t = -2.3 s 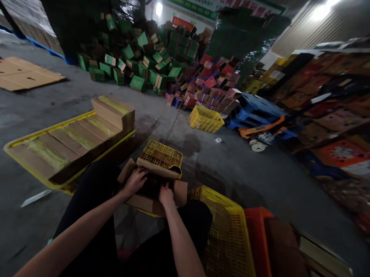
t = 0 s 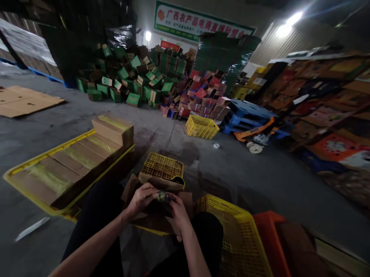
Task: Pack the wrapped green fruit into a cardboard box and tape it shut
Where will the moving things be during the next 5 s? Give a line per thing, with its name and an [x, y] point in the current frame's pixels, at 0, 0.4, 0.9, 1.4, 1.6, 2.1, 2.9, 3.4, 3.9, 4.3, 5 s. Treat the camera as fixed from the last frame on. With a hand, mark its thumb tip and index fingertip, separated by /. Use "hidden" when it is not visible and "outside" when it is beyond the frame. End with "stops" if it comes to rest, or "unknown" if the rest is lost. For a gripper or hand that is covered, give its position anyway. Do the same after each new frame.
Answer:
plastic-wrapped green fruit: [162, 197] [157, 193] [161, 198] [158, 198] [160, 197] [160, 192] [161, 189] [162, 188] [162, 190] [161, 191] [162, 194]
left hand: [156, 192]/[157, 191] [151, 184]/[152, 185] [153, 193]/[154, 194] [151, 188]/[152, 190] [152, 187]/[153, 189] [152, 192]/[155, 191] [153, 192]/[150, 178] [153, 194]/[154, 182] [153, 193]/[155, 190] [151, 189]/[151, 191] [153, 191]/[154, 188]
right hand: [167, 199]/[166, 193] [167, 196]/[167, 195] [170, 198]/[169, 197] [170, 196]/[170, 199] [172, 194]/[172, 198] [172, 196]/[171, 190] [173, 198]/[172, 189] [170, 197]/[171, 187] [172, 194]/[171, 195] [170, 194]/[170, 199] [174, 192]/[175, 202]

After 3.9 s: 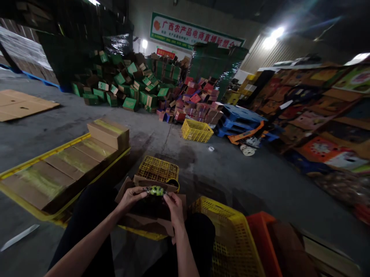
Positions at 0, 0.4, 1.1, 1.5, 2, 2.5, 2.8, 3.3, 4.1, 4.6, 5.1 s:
plastic-wrapped green fruit: [156, 191] [154, 192] [156, 195] [157, 194] [156, 195] [156, 196] [156, 197] [156, 199] [152, 196] [150, 196] [152, 198]
left hand: [147, 194]/[149, 191] [145, 190]/[145, 192] [146, 192]/[148, 189] [146, 197]/[149, 184] [146, 196]/[148, 184] [146, 195]/[148, 183] [147, 196]/[150, 187] [148, 199]/[151, 191] [147, 194]/[150, 190] [146, 195]/[149, 198] unknown
right hand: [165, 195]/[165, 196] [163, 195]/[163, 200] [167, 193]/[168, 203] [168, 192]/[167, 200] [166, 194]/[164, 194] [167, 194]/[165, 193] [165, 195]/[163, 195] [161, 198]/[160, 197] stops

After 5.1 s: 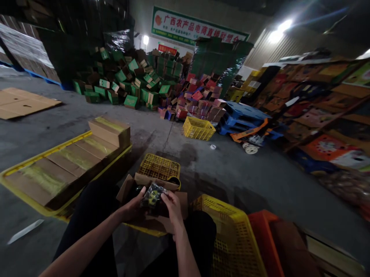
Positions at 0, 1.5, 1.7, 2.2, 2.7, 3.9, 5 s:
plastic-wrapped green fruit: [153, 196] [159, 195] [158, 195] [157, 193] [156, 195] [153, 196] [159, 203]
right hand: [162, 194]/[161, 193] [168, 191]/[166, 190] [168, 191]/[166, 191] [168, 191]/[167, 188] [166, 192]/[164, 193] [165, 192]/[163, 187] [170, 205]/[168, 199]

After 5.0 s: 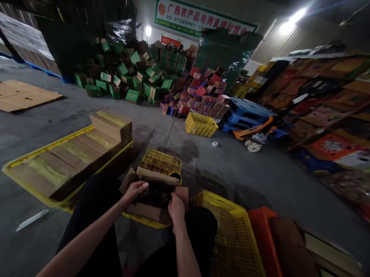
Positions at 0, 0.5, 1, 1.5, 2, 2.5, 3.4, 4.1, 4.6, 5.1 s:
plastic-wrapped green fruit: hidden [150, 193] [151, 191] [153, 188] [155, 189] [155, 192] [160, 189] [158, 188] [156, 188] [159, 185]
left hand: [149, 183]/[148, 188] [141, 196]/[147, 190] [142, 194]/[146, 194] [147, 183]/[145, 183] [151, 187]/[152, 182] [151, 185]/[153, 190] [152, 189]/[152, 189] [151, 188]/[153, 179] [149, 186]/[150, 179] [151, 189]/[153, 182]
right hand: [172, 199]/[170, 194] [161, 201]/[158, 199] [161, 201]/[159, 198] [162, 190]/[159, 188] [164, 190]/[162, 190] [165, 188]/[162, 187] [171, 185]/[170, 185] [169, 186]/[168, 184] [167, 189]/[164, 185] [167, 187]/[165, 186]

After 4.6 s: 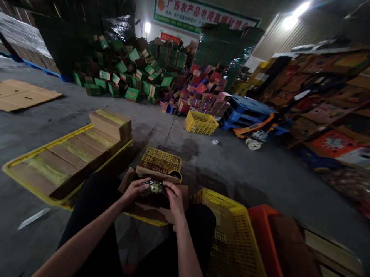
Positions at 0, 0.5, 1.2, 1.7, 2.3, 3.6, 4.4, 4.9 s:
left hand: [148, 185]/[150, 178] [150, 188]/[153, 180] [150, 185]/[149, 188] [149, 184]/[147, 188] [148, 182]/[153, 178] [150, 184]/[155, 183] [146, 182]/[147, 178] [146, 182]/[147, 178]
right hand: [166, 188]/[164, 183] [166, 185]/[164, 185] [166, 185]/[163, 187] [166, 186]/[166, 180] [166, 187]/[163, 184] [167, 185]/[165, 183] [174, 194]/[170, 190] [155, 198]/[152, 199]

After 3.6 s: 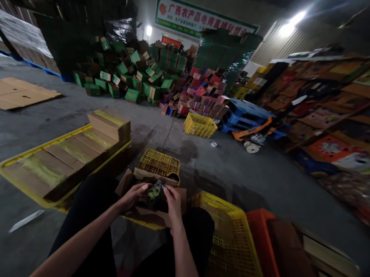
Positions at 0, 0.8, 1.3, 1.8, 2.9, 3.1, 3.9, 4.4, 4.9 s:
left hand: [148, 187]/[153, 185] [144, 184]/[145, 180] [144, 184]/[145, 180] [144, 184]/[144, 181] [144, 183]/[145, 180] [144, 185]/[146, 181] [147, 186]/[152, 183] [146, 187]/[149, 187] [146, 186]/[146, 190]
right hand: [165, 188]/[163, 185] [172, 196]/[167, 192] [153, 201]/[149, 201] unknown

